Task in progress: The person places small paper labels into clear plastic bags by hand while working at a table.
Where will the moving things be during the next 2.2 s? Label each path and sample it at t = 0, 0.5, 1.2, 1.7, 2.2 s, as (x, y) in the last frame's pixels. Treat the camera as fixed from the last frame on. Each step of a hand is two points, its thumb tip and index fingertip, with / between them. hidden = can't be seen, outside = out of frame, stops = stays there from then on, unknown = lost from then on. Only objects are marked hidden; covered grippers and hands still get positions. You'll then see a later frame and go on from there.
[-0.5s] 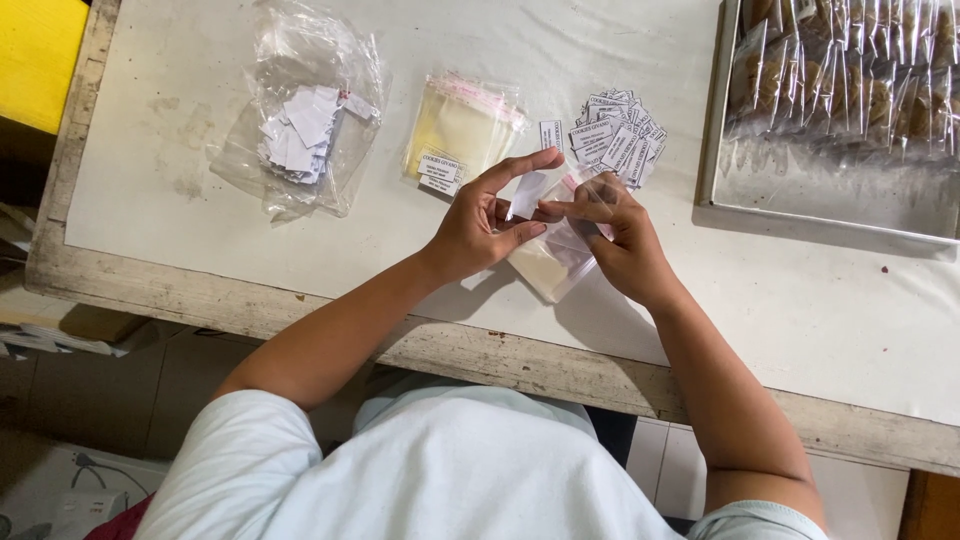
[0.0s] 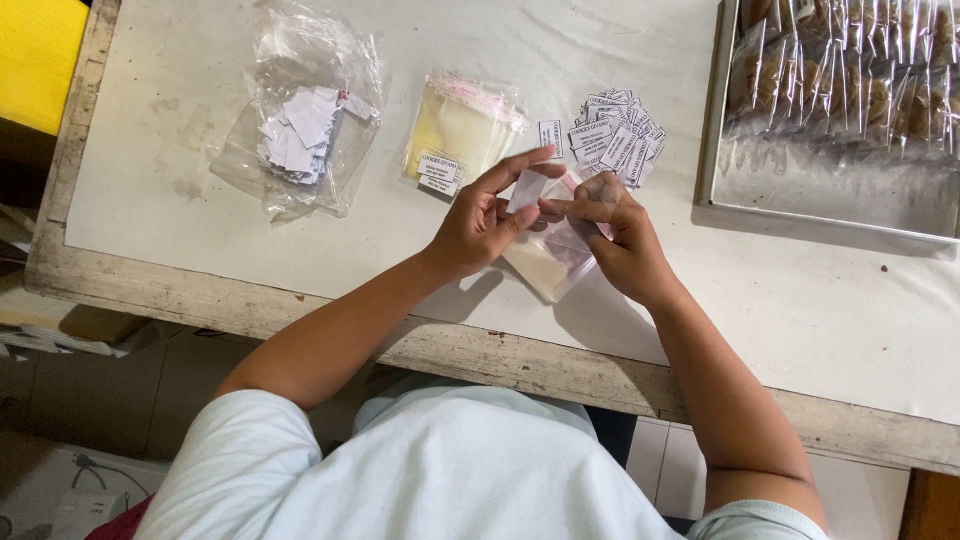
small white printed paper label: (526, 191) (518, 186) (542, 203) stops
small clear plastic bag: (570, 187) (565, 183) (592, 178) (592, 171) (588, 171)
left hand: (540, 208)/(551, 144) (525, 190)/(508, 120) (512, 194)/(542, 164) (531, 197)/(508, 145) (532, 197)/(514, 164)
right hand: (572, 216)/(547, 202) (587, 194)/(590, 177) (583, 198)/(581, 184) (578, 194)/(583, 182) (572, 202)/(585, 178)

